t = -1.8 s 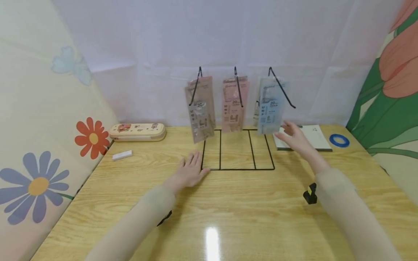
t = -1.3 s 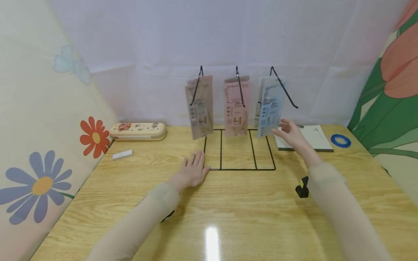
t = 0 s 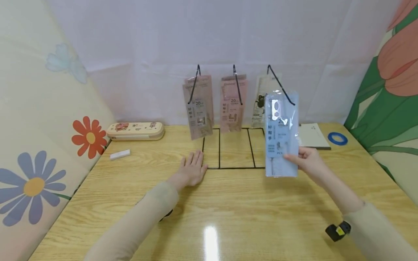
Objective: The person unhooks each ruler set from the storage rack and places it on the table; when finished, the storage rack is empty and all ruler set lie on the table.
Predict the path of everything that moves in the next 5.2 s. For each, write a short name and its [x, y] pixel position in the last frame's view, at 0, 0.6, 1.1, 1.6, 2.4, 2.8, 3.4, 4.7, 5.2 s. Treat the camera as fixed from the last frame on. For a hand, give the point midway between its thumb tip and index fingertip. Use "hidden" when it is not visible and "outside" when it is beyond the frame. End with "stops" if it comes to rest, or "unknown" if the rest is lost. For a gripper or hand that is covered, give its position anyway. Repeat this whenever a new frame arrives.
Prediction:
blue ruler set packet: [281, 135] [334, 159] [319, 156] [295, 155] [291, 152] stops
white ruler set packet with black cats: [262, 100] [262, 100] [262, 100] [262, 100] [262, 100] [262, 100] [264, 103] [309, 157] [334, 154]
right hand: [268, 152] [319, 179] [306, 165] [287, 164] [261, 119] [257, 108] [251, 118] [301, 173] [323, 164]

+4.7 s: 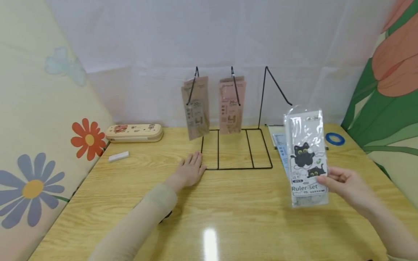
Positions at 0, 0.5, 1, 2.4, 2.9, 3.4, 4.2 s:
white ruler set packet with black cats: [306, 158] [331, 155] hidden [322, 159] stops
pink ruler set packet: [231, 107] [231, 107] [231, 107] [231, 107] [231, 111] [234, 121] [250, 157]
right hand: [298, 173] [321, 164] unknown

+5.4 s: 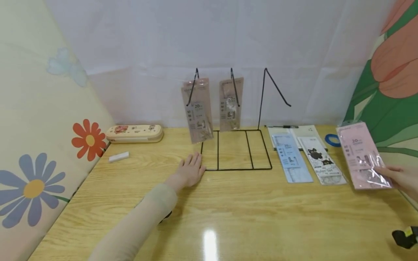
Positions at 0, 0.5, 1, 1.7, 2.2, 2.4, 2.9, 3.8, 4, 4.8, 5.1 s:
gray ruler set packet: [198, 113] [198, 113] [198, 113] [198, 113] [198, 113] [198, 113] [198, 113] [198, 112] [197, 113] [197, 129] [194, 142]

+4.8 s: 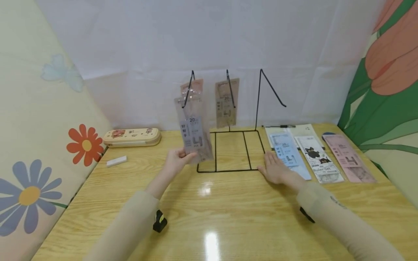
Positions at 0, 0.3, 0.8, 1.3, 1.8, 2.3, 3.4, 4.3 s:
gray ruler set packet: [193, 130] [190, 143] [165, 157] [171, 161] [170, 157] stops
pink ruler set packet: [192, 88] [192, 88] [192, 88] [192, 88] [192, 88] [192, 88] [194, 109] [191, 141]
left hand: [183, 152] [179, 170] [153, 182] [153, 178] [153, 158] [171, 127] [183, 127] [178, 161]

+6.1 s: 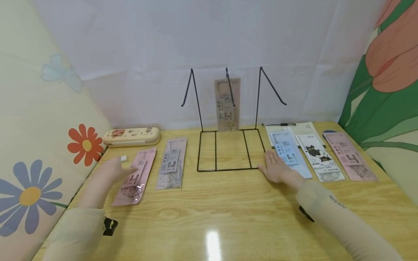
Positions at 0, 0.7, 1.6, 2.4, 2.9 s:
gray ruler set packet: [228, 104] [228, 104] [229, 105] [231, 115] [233, 140]

